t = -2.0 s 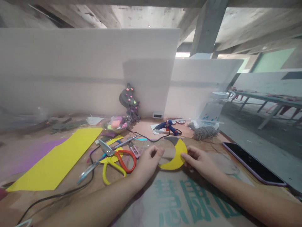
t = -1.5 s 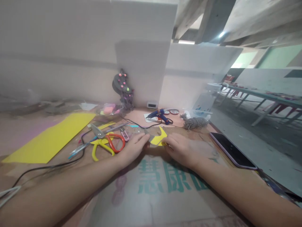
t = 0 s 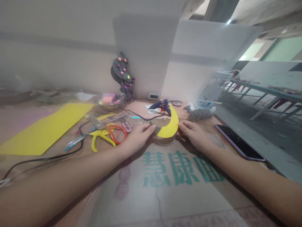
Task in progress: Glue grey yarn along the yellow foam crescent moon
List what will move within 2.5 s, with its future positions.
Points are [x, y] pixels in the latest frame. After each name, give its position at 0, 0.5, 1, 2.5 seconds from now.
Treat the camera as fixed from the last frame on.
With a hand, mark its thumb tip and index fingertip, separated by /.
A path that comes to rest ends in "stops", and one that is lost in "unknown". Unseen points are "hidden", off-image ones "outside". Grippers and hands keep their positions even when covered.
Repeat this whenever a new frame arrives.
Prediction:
yellow foam crescent moon: [172, 125] [177, 126] [178, 126] [168, 124]
left hand: [156, 125]/[153, 136] [159, 130]/[156, 136] [160, 130]/[155, 135] [155, 125]/[150, 132]
right hand: [176, 124]/[179, 132] [177, 111]/[178, 107] unknown

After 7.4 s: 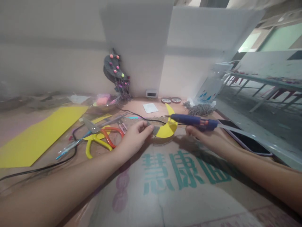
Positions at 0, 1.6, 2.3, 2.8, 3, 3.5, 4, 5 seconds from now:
yellow foam crescent moon: [170, 127] [165, 117] [171, 137] [173, 139] [172, 139] [173, 139] [179, 145] [181, 134]
blue hot glue gun: [193, 121] [160, 103] stops
grey yarn strand: hidden hidden [169, 130] [170, 133] [170, 132] [176, 133] [179, 134] [171, 115]
left hand: [155, 125]/[150, 134] [152, 121]/[151, 127] [158, 131]/[160, 136] [167, 145]/[161, 138] [167, 145]/[160, 140] [167, 146]/[160, 142] [169, 153]/[164, 147] [166, 144]/[162, 139]
right hand: [185, 126]/[187, 132] [166, 143]/[162, 137] [173, 124]/[174, 130] [174, 123]/[173, 128] [174, 123]/[174, 127] [179, 127]/[177, 129] [181, 120]/[183, 123] [176, 125]/[169, 121]

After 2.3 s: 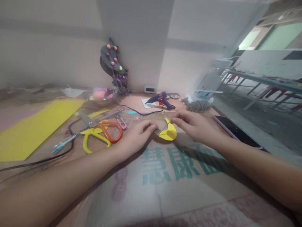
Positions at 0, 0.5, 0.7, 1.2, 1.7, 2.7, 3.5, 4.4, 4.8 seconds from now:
yellow foam crescent moon: [170, 132] [172, 134] [171, 133] [172, 134] [178, 140] [180, 128] [177, 129] [179, 134] [184, 132]
grey yarn strand: [168, 125] [169, 127] [169, 126] [174, 128] [178, 129] [170, 110] [174, 108] [170, 114] [162, 127]
left hand: [157, 126]/[159, 131] [165, 139]/[160, 133] [165, 139]/[159, 134] [165, 140]/[159, 136] [167, 146]/[162, 141] [165, 138]/[160, 133] [149, 129]/[152, 124] [147, 129]/[153, 128] [153, 127]/[157, 129]
right hand: [172, 119]/[173, 125] [173, 118]/[172, 123] [173, 118]/[172, 122] [178, 122]/[175, 124] [180, 115]/[181, 118] [175, 120]/[168, 116] [177, 114]/[174, 114] [176, 115]/[171, 113] [166, 127]/[160, 124]

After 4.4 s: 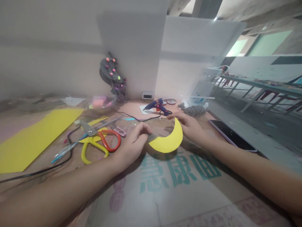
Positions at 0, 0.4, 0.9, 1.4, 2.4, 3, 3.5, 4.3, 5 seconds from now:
yellow foam crescent moon: [175, 139] [179, 137] [179, 139] [172, 131] [170, 122] [170, 123] [172, 123] [153, 155] [155, 154]
grey yarn strand: [166, 120] [158, 133] [157, 136] [154, 130] [158, 133] [159, 135] [160, 135] [156, 132] [159, 136]
left hand: [144, 135]/[150, 134] [149, 134]/[154, 135] [151, 135]/[153, 135] [148, 131]/[149, 131] [156, 133]/[153, 140] [158, 138]/[155, 143] [158, 138]/[157, 142] [154, 129]/[150, 127] [151, 130]/[150, 127]
right hand: [172, 121]/[167, 119] [162, 133]/[157, 130] [161, 134]/[161, 136] [165, 131]/[164, 124] [161, 135]/[165, 140] [162, 133]/[165, 141] [164, 131]/[163, 138] [166, 143]/[161, 143] [166, 133]/[166, 139]

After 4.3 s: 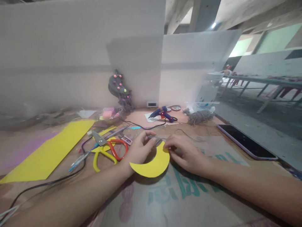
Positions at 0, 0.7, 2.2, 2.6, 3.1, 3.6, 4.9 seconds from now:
yellow foam crescent moon: [159, 164] [162, 163] [171, 156] [168, 157] [167, 162] [167, 163] [163, 164]
blue hot glue gun: hidden hidden [161, 111] [194, 125] [189, 144] [188, 146] [187, 146]
grey yarn strand: [161, 140] [165, 144] [170, 154] [168, 155] [168, 158] [167, 160] [163, 160]
left hand: [159, 138]/[155, 135] [156, 138]/[155, 135] [156, 134]/[155, 144] [156, 136]/[153, 145] [155, 138]/[155, 145] stops
right hand: [172, 151]/[166, 151] [171, 142]/[171, 147] [159, 116]/[164, 120] [185, 133]/[186, 133] [183, 150]/[184, 153] [181, 152]/[184, 153] [180, 154]/[183, 153]

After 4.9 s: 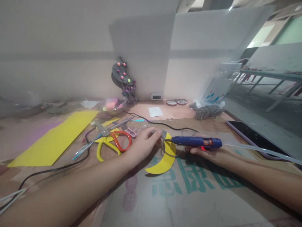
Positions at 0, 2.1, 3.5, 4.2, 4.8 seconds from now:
blue hot glue gun: [196, 142] hidden [209, 111] [166, 105] [167, 106]
grey yarn strand: [168, 154] [171, 156] [174, 156] [175, 155] [174, 152]

